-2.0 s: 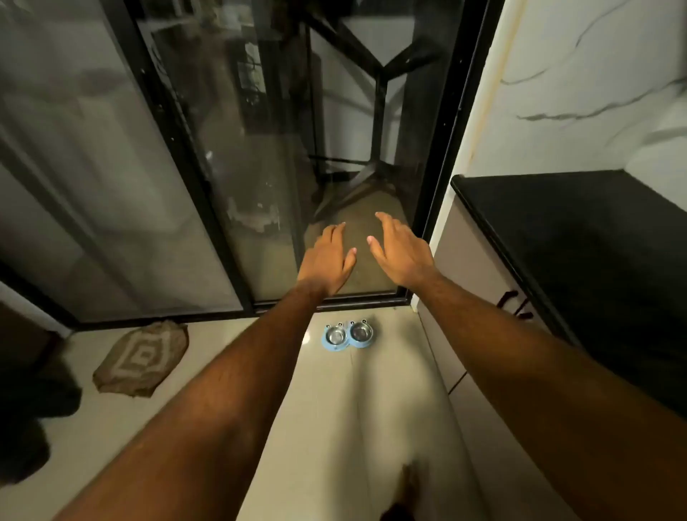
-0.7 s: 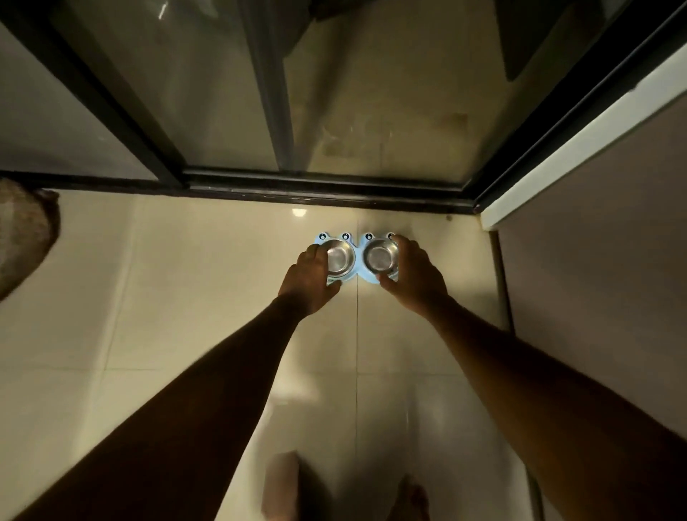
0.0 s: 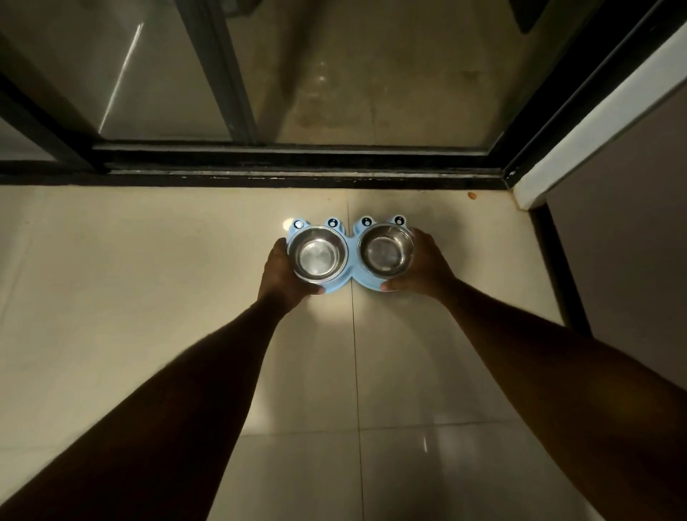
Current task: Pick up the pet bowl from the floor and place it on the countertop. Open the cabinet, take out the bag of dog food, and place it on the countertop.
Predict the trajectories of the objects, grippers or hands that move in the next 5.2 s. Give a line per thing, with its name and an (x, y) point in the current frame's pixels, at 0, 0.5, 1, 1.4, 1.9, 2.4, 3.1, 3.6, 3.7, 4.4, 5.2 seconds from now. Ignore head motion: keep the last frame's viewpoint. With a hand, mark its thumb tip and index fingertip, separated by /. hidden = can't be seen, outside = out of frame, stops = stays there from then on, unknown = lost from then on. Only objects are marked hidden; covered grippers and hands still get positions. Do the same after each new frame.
blue double pet bowl: (352, 255) (384, 171) hidden hidden hidden hidden hidden hidden hidden hidden hidden
left hand: (326, 293)/(298, 249) (319, 245)/(260, 138) unknown
right hand: (376, 291)/(398, 241) (456, 255)/(491, 141) unknown

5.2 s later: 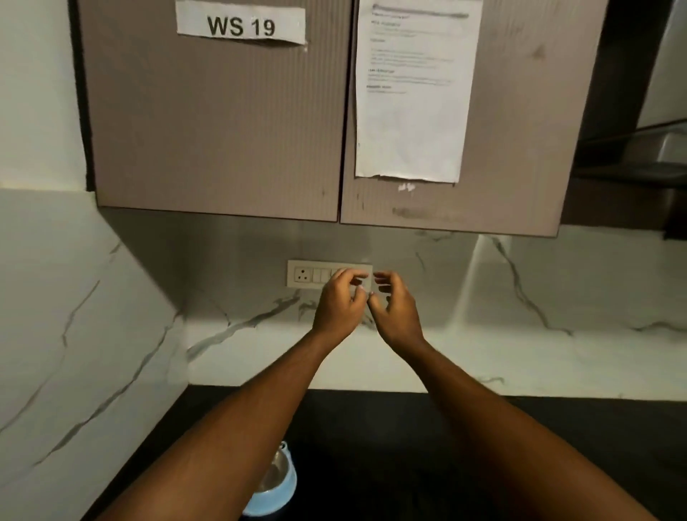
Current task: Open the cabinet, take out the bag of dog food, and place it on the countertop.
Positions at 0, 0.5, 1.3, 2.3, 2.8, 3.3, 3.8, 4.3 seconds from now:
brown cabinet door with paper sheet: (467, 97) (465, 89) (505, 63) outside outside stops
left hand: (360, 287)/(366, 275) (355, 223)/(355, 224) (385, 226)/(399, 233) outside outside (473, 213)/(475, 197) (386, 182)/(381, 164) (404, 171)/(367, 140)
right hand: (370, 294)/(374, 276) (364, 236)/(371, 211) (407, 231)/(434, 194) outside outside (513, 226)/(520, 204) (413, 164)/(418, 155) (402, 166)/(421, 160)

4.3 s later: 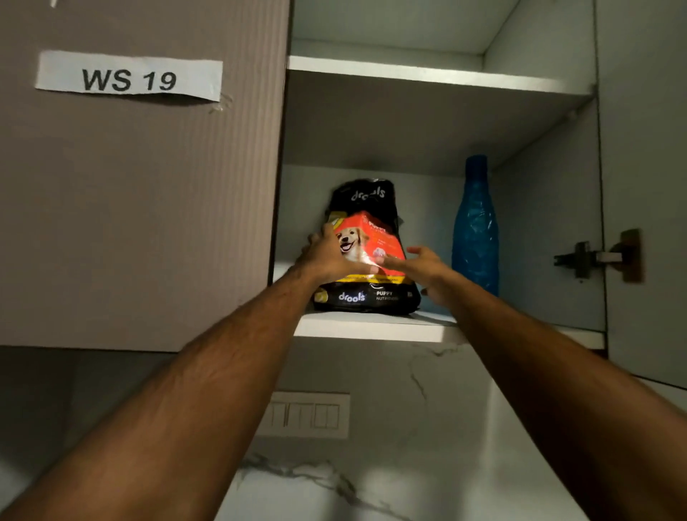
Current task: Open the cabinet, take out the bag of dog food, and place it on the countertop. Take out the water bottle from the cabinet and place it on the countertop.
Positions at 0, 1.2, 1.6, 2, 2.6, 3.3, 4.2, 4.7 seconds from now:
black and red dog food bag: (365, 249) (400, 211) (427, 289) (424, 511) outside outside outside outside
left hand: (380, 269)/(329, 228) (405, 283)/(366, 249) (519, 499)/(393, 352) outside outside outside outside outside
right hand: (376, 263)/(404, 253) (411, 268)/(428, 265) (532, 480)/(502, 374) outside outside outside outside outside

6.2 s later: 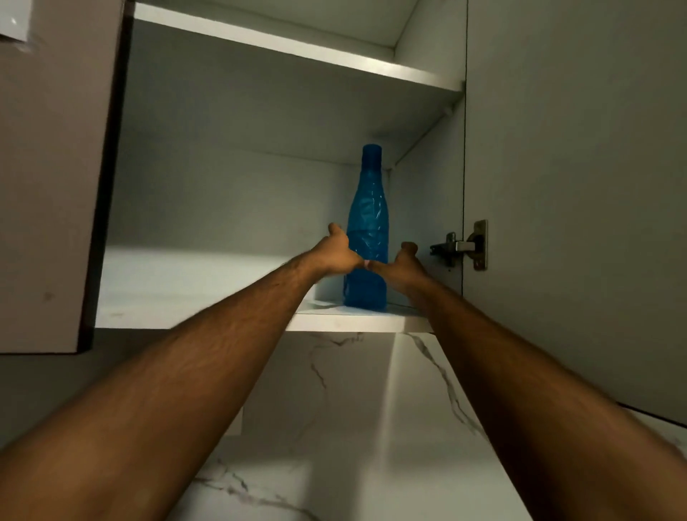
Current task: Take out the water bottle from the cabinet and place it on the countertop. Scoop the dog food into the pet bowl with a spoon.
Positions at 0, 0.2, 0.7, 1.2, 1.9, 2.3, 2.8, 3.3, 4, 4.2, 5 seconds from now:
blue plastic water bottle: (367, 231) (368, 230) (366, 219) (355, 187) outside outside outside outside outside stops
left hand: (369, 261)/(337, 226) (369, 260)/(337, 243) (368, 250)/(351, 253) (353, 245)/(340, 238) outside outside outside outside outside outside outside
right hand: (362, 260)/(402, 244) (358, 260)/(383, 261) (361, 258)/(384, 241) (344, 265)/(390, 229) outside outside outside outside outside outside outside

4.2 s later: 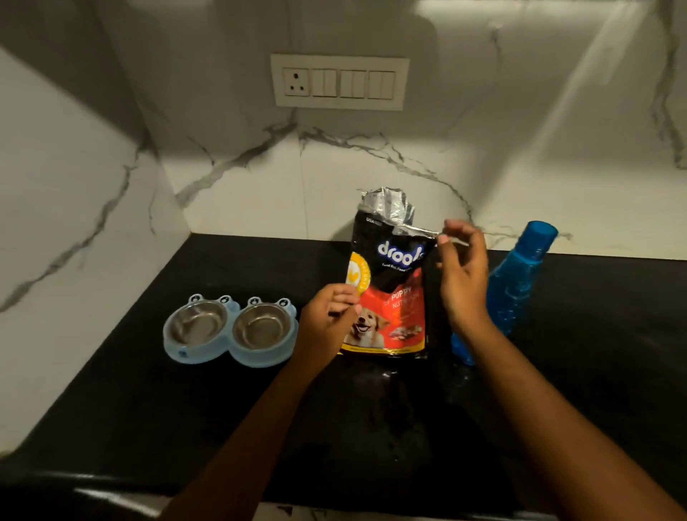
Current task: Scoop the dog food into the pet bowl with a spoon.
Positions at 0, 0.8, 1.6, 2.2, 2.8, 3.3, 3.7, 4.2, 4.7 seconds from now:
black and red dog food bag: (388, 279) (382, 295) (383, 299) (386, 308) stops
small red scoop bowl: hidden (384, 273) (383, 274) (385, 293) (387, 280) (388, 269) (395, 259) hidden hidden
left hand: (357, 308)/(355, 293) (358, 243)/(341, 218) (343, 262)/(353, 270) (408, 368)/(342, 303) (393, 353)/(339, 302) stops
right hand: (442, 238)/(445, 226) (393, 243)/(392, 253) (372, 249)/(360, 242) (376, 287)/(378, 282) (393, 262)/(382, 247) (409, 268)/(405, 276) (426, 255)/(412, 260) (388, 258)/(375, 241) (386, 282)/(383, 286)

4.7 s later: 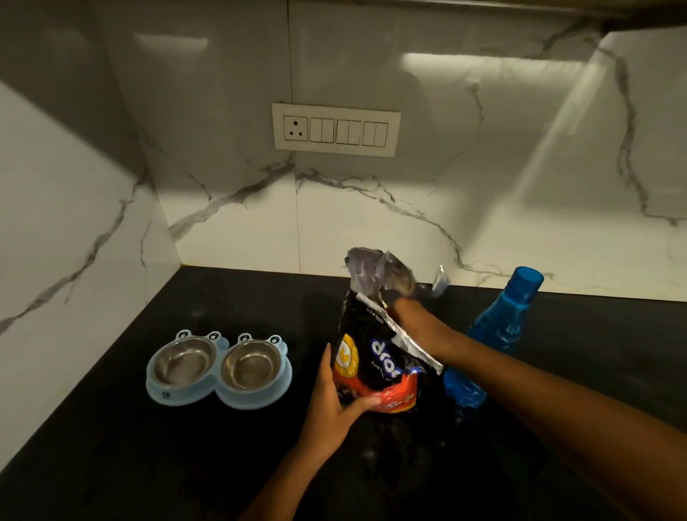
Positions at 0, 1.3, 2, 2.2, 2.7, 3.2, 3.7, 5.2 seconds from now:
small red scoop bowl: hidden (245, 252) (185, 331) (191, 340) (185, 344) (188, 340) (186, 332) (199, 301)
left hand: (384, 396)/(335, 343) (186, 256)/(208, 267) (144, 335)/(152, 335) (159, 349)/(165, 341) (152, 354)/(156, 343) (154, 357)/(158, 342) (157, 349)/(158, 332) (163, 309)/(160, 300)
right hand: (382, 323)/(378, 326) (285, 238)/(282, 255) (212, 323)/(208, 320) (208, 330)/(207, 324) (200, 344)/(203, 324) (206, 345)/(202, 324) (201, 333)/(195, 315) (226, 293)/(225, 282)

